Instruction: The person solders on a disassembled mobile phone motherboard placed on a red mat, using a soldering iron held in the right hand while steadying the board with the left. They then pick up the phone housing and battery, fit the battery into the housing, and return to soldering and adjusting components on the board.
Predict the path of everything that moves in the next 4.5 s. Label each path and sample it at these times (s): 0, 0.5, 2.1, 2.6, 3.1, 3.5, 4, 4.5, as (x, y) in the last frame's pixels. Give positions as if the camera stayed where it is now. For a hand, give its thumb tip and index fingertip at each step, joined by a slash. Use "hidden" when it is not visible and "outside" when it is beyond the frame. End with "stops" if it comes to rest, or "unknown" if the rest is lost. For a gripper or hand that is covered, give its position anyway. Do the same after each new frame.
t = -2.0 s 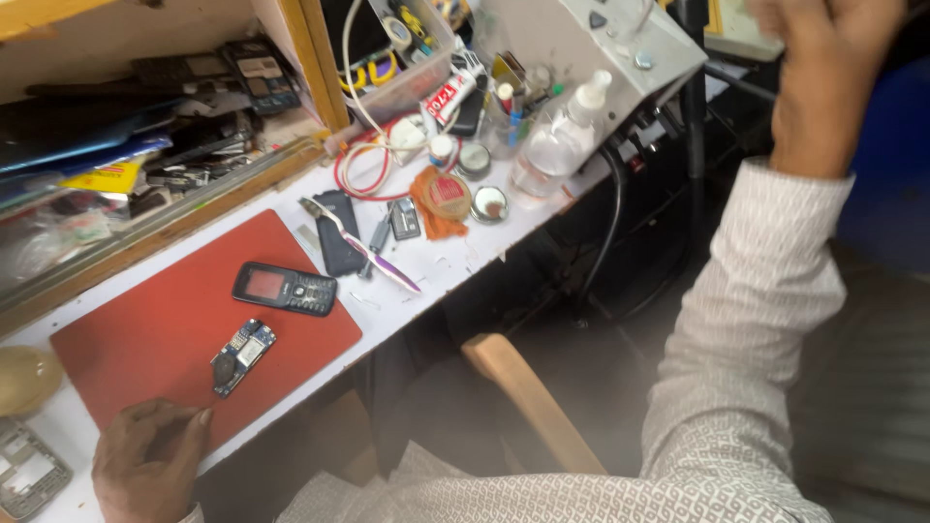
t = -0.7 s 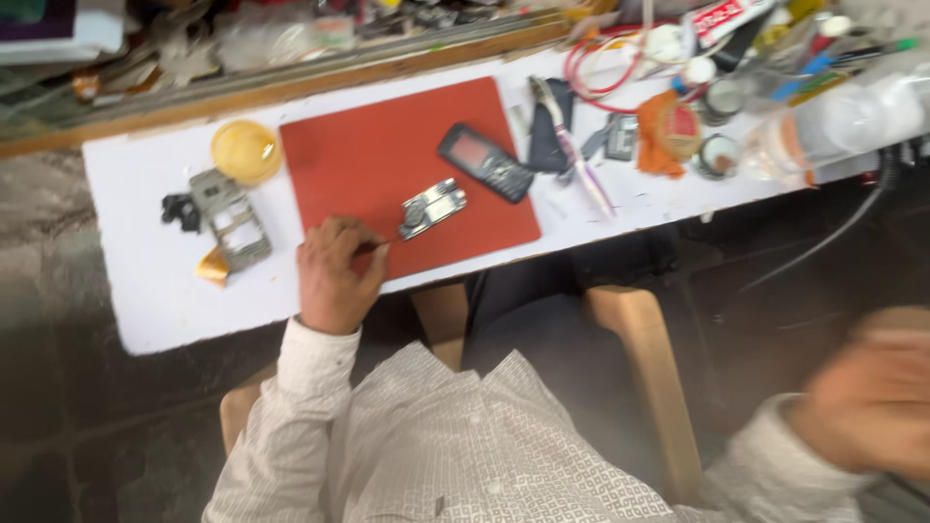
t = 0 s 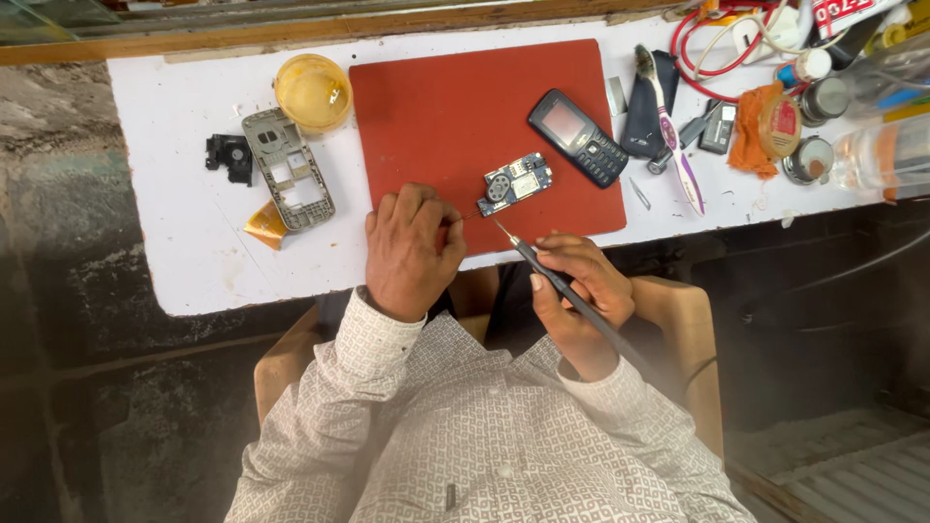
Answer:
black soldering iron: (578, 302) (563, 301) hidden hidden hidden (576, 294) (562, 303) (556, 317)
left hand: (456, 225)/(450, 218) (444, 228)/(439, 221) (437, 215)/(430, 206) (431, 229)/(426, 220) (437, 230)/(434, 221) (441, 232)/(437, 224) (440, 241)/(438, 234) (440, 250)/(437, 244)
right hand: (533, 273)/(544, 254) (507, 258)/(520, 251) unknown

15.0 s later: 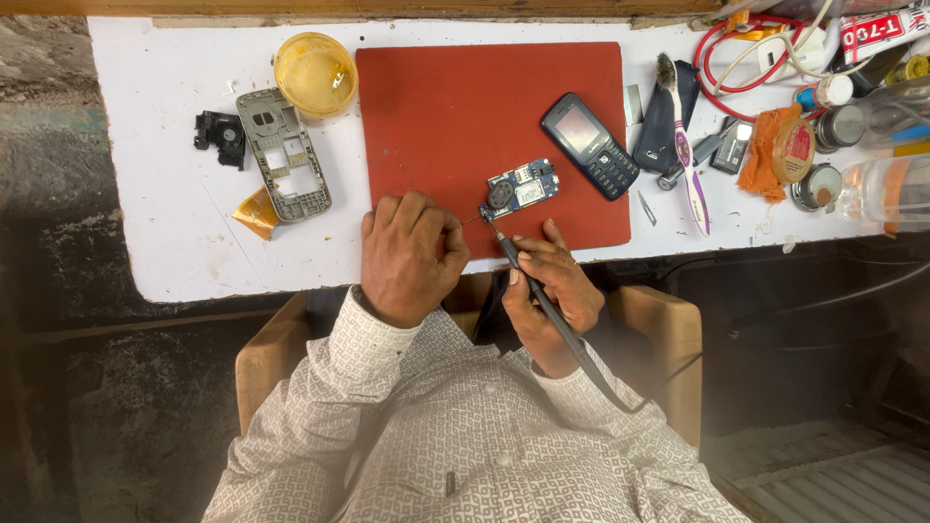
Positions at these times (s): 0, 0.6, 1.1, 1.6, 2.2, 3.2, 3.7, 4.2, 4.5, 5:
black soldering iron: (555, 317) (564, 316) (568, 316) (580, 311) (582, 318) (591, 284) (584, 278) (578, 278) stops
short thin red wire: (471, 221) (469, 221) (467, 222) (466, 220) (457, 207) stops
left hand: (450, 231)/(447, 229) (448, 232)/(445, 230) (447, 232)/(444, 231) (448, 230)/(442, 223) (447, 215)/(435, 214) (440, 198)/(435, 200) stops
right hand: (513, 267)/(523, 258) (520, 267)/(531, 255) (526, 269)/(534, 257) (541, 267)/(546, 256) (542, 274)/(550, 265) (526, 252)/(533, 237) (518, 248)/(524, 233) (514, 247)/(519, 233) stops

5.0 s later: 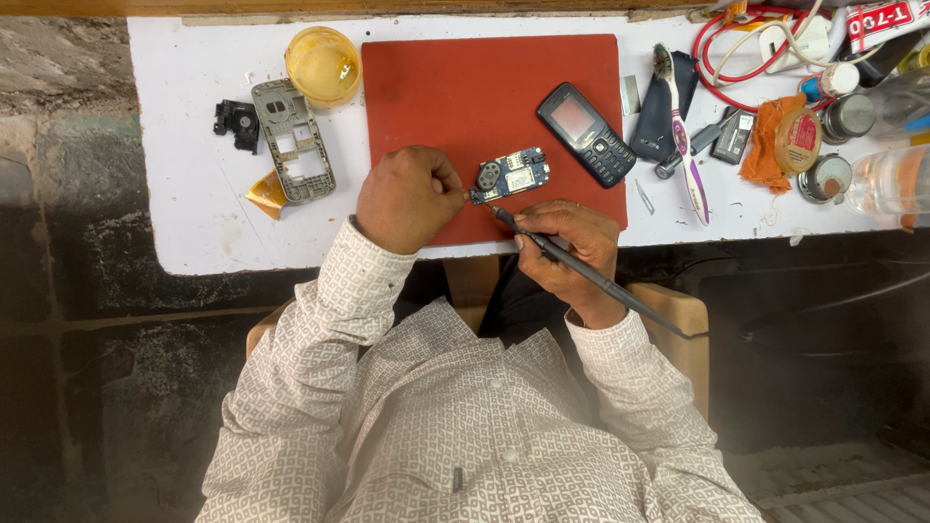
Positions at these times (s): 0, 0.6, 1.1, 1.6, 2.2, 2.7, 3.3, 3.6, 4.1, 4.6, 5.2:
left hand: (455, 192)/(448, 192) (454, 191)/(448, 192) (454, 192)/(448, 192) (450, 205)/(441, 197) (444, 212)/(436, 208) stops

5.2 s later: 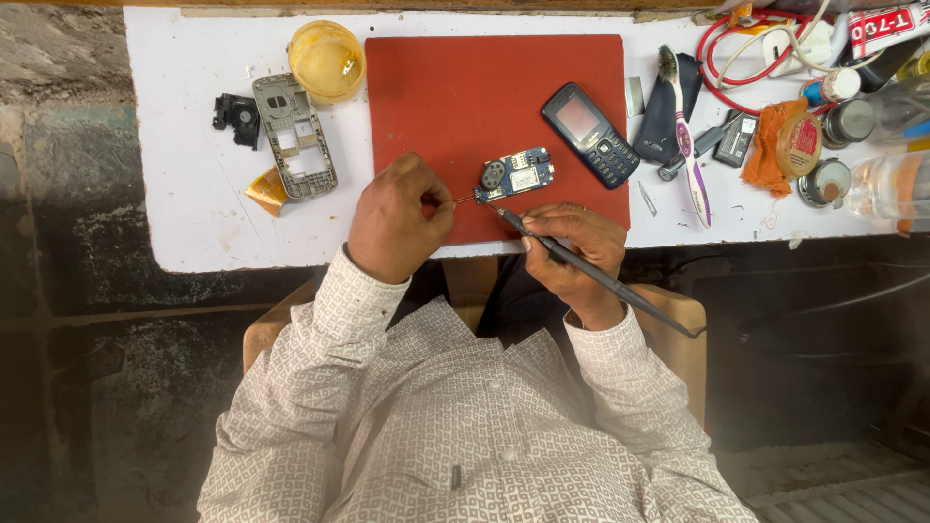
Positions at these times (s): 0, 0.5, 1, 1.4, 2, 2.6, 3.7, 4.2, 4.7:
black soldering iron: (587, 267) (587, 267) (586, 267) (586, 268) (588, 263) (584, 265) (591, 262) (594, 262) (604, 249)
right hand: (525, 235)/(530, 223) (525, 234)/(530, 222) (524, 233)/(529, 223) (523, 235)/(530, 223) (527, 232)/(532, 219) (522, 232)/(528, 220) (529, 228)/(533, 217) (532, 228)/(538, 215) (552, 219)/(556, 205)

